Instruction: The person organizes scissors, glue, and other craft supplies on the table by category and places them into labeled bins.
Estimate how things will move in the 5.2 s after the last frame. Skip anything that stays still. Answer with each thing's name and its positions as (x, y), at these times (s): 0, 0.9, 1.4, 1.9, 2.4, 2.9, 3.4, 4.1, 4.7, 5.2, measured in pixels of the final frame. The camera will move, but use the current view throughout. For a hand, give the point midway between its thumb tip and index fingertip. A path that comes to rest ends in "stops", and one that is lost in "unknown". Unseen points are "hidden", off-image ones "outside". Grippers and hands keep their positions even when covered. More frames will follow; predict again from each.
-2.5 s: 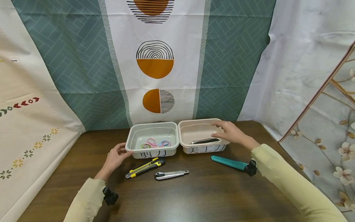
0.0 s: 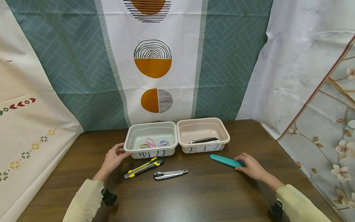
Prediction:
teal utility knife: (229, 162) (227, 163) (224, 159) (217, 158) (213, 152) (211, 144) (207, 134) (206, 133) (202, 136) (200, 136)
right hand: (233, 165) (233, 166) (230, 162) (224, 159) (220, 154) (219, 144) (215, 134) (212, 132) (208, 135) (205, 135)

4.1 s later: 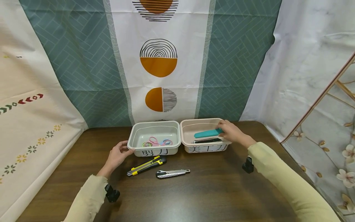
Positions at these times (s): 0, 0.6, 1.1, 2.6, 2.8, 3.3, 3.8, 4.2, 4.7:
teal utility knife: (210, 133) (206, 136) (204, 137) (200, 139) stops
right hand: (215, 133) (211, 135) (209, 135) (200, 136) (197, 139) (189, 149) (181, 163) (176, 170) (174, 174)

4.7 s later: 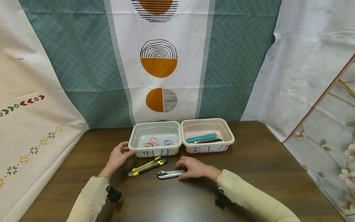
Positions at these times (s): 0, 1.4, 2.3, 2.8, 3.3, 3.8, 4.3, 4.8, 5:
silver and black utility knife: (174, 174) (174, 176) (186, 163) (192, 149) (197, 140) (202, 137) stops
right hand: (175, 174) (177, 177) (190, 163) (195, 149) (201, 141) (206, 137) stops

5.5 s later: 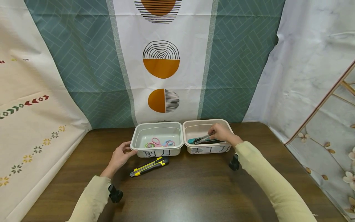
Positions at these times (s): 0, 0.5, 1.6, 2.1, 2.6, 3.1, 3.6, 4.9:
right hand: (208, 137) (207, 134) (198, 136) (183, 145) (170, 158) (159, 168) (157, 168) (161, 166)

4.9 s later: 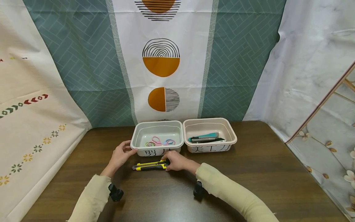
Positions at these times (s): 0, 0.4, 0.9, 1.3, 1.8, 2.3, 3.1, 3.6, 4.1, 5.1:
yellow and black utility knife: (152, 166) (155, 166) (160, 164) (167, 160) (174, 154) (181, 147) (191, 136) (199, 130) (205, 126) (204, 130)
right hand: (161, 165) (163, 164) (167, 161) (173, 157) (180, 151) (186, 144) (198, 133) (204, 127) (211, 122) (209, 127)

